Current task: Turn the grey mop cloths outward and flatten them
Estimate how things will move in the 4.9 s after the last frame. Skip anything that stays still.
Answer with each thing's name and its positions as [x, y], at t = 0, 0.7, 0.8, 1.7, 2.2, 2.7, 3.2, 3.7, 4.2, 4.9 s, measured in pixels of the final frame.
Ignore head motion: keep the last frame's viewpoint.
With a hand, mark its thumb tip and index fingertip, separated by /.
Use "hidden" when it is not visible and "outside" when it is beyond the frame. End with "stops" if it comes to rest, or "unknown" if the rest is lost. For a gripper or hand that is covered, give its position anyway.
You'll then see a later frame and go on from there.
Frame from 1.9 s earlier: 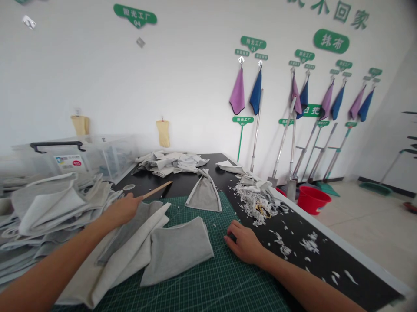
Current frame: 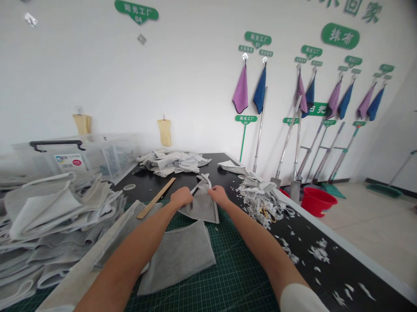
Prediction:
grey mop cloth with white edging: [201, 202] [193, 199] [192, 203] [186, 218] [195, 220] [199, 209] [196, 221] [188, 213] [188, 206] [201, 226]
left hand: [194, 194]/[192, 192] [185, 186]/[187, 187] [183, 184]/[184, 188] [176, 187]/[179, 173] [175, 195]/[179, 177] [178, 196]/[186, 191] [176, 194]/[180, 177] [160, 181]/[157, 168] [155, 175]/[153, 165] [172, 193]/[180, 179]
right hand: [208, 189]/[209, 188] [211, 192]/[212, 190] [213, 193]/[213, 191] [212, 218]/[207, 215] [209, 191]/[207, 192] [225, 194]/[228, 193] [222, 185]/[223, 185] [216, 184]/[215, 188] [227, 178]/[221, 187] [233, 181]/[221, 183]

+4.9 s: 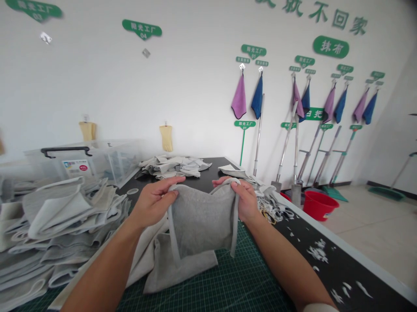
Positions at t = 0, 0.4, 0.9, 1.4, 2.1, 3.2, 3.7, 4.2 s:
grey mop cloth with white edging: [203, 220] [203, 216] [208, 228] [204, 216] [198, 213] [203, 224] [204, 269] [211, 294]
left hand: [177, 193]/[184, 181] [172, 197]/[173, 198] [178, 214]/[168, 210] [173, 200]/[176, 195] [168, 183]/[167, 180] [171, 186]/[167, 184] [163, 218]/[159, 213] [165, 291]/[165, 298]
right hand: [231, 182]/[220, 184] [236, 180]/[231, 182] [231, 177]/[227, 178] [235, 174]/[232, 178] [230, 178]/[234, 171] [233, 175]/[232, 174] [236, 195]/[232, 192] [217, 229]/[213, 229]

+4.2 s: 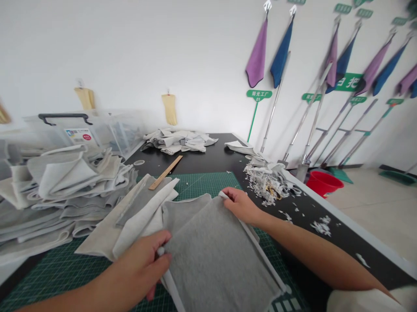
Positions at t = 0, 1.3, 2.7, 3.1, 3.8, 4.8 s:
wooden ruler: [166, 172] [166, 172] [160, 168] [164, 167] [208, 173] [209, 177]
grey mop cloth with white edging: [218, 258] [189, 232] [186, 232] [186, 238] hidden [191, 247]
left hand: [173, 253]/[174, 258] [153, 242]/[136, 249] [157, 181]/[155, 184] [162, 182]/[156, 183] [201, 183]/[198, 191] [142, 198]/[129, 201]
right hand: [225, 201]/[220, 201] [162, 196]/[167, 191] [185, 205]/[191, 202] [189, 208]/[194, 205] unknown

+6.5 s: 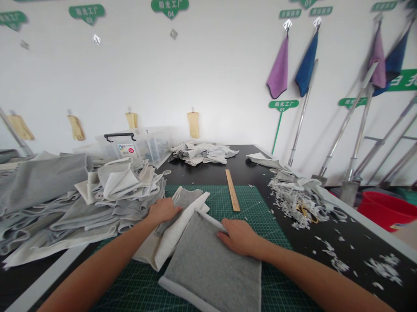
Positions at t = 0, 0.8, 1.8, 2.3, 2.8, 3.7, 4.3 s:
small stack of white and grey cloths: [173, 224] hidden [133, 185] [111, 184] [85, 182] stops

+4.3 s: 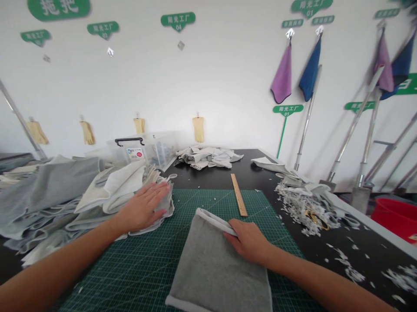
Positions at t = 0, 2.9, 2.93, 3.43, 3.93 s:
wooden ruler: [238, 194] [238, 194] [238, 194] [236, 190] [232, 188]
grey mop cloth with white edging: [219, 264] [83, 178] stops
right hand: [228, 234]/[230, 233] [223, 244]/[223, 245] [223, 244]/[223, 245] [232, 208]/[235, 205] [240, 199]/[243, 196]

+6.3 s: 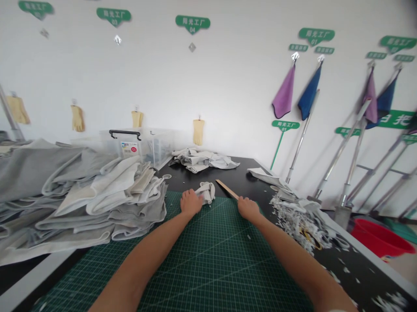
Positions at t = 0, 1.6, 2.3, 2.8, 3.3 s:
long pale grey cloth: [205, 192] [212, 213] [204, 181] [207, 184] [211, 187]
left hand: [201, 196]/[196, 194] [162, 158]/[159, 156] [156, 157]/[153, 158] unknown
right hand: [238, 205]/[241, 203] [234, 201]/[236, 201] [261, 179]/[260, 185] unknown

